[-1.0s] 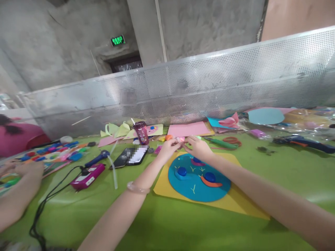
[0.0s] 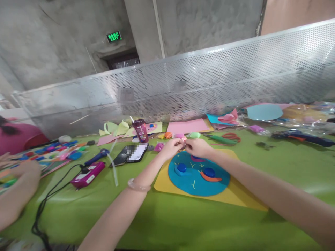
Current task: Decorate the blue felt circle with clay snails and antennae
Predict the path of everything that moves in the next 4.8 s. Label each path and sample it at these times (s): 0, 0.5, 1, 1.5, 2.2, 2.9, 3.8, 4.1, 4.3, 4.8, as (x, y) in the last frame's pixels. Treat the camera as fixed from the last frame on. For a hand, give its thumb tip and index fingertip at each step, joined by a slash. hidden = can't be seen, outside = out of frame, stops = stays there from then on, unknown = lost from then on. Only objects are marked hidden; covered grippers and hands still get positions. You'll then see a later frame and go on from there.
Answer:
packet of peach-pink clay: (184, 139) (184, 135) (185, 132) (185, 133) (185, 137) (181, 141) stops
left hand: (185, 144)/(184, 147) (185, 139)/(185, 144) (187, 137)/(185, 142) (184, 139)/(185, 143) (182, 141)/(183, 145) (186, 144)/(183, 135) (181, 143)/(181, 133) (182, 145)/(180, 129) (185, 146)/(184, 133) (184, 146)/(185, 134)
right hand: (186, 146)/(187, 148) (186, 141)/(186, 142) (187, 139)/(188, 140) (186, 142)/(186, 141) (190, 136)/(191, 139) (185, 137)/(184, 138) stops

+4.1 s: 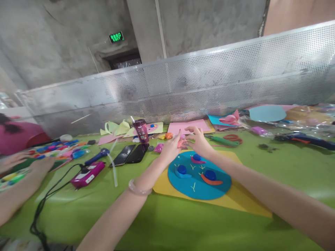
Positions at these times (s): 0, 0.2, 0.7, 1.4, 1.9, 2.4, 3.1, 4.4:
left hand: (183, 146)/(181, 129) (186, 147)/(186, 134) (185, 147)/(186, 135) (186, 146)/(184, 138) (188, 147)/(185, 140) (190, 148)/(186, 139) (190, 148)/(184, 139) (188, 142)/(185, 139)
right hand: (185, 141)/(183, 142) (186, 139)/(184, 142) (186, 140)/(185, 142) (187, 139)/(186, 139) (187, 141)/(185, 140) (187, 143)/(184, 142) (185, 140)/(183, 141) (188, 135)/(183, 133)

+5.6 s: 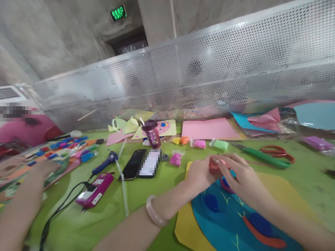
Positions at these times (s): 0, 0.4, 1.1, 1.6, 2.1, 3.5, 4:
packet of peach-pink clay: (215, 166) (217, 163) (219, 160) (208, 156) (207, 156) (213, 165) (207, 154)
left hand: (224, 169)/(217, 162) (226, 173)/(216, 152) (218, 153)/(220, 158) (209, 151)/(209, 150) (207, 148)/(208, 151) (214, 152)/(215, 155) (207, 150)/(208, 153)
right hand: (219, 161)/(211, 160) (224, 159)/(214, 159) (229, 153)/(222, 145) (238, 151)/(236, 155) (228, 158)/(219, 158) (221, 159)/(220, 163) (227, 157)/(219, 151)

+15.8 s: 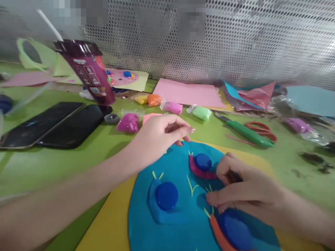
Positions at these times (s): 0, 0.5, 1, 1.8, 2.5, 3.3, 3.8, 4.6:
small peach-pink clay ball: (207, 197) hidden hidden (210, 205) (214, 207) (218, 210) stops
left hand: (192, 129)/(191, 131) (192, 131)/(191, 134) (194, 135)/(191, 139) (194, 138)/(191, 141) (194, 141)/(191, 145) (201, 143)/(196, 143) (224, 152)/(214, 149) (218, 163)/(210, 156)

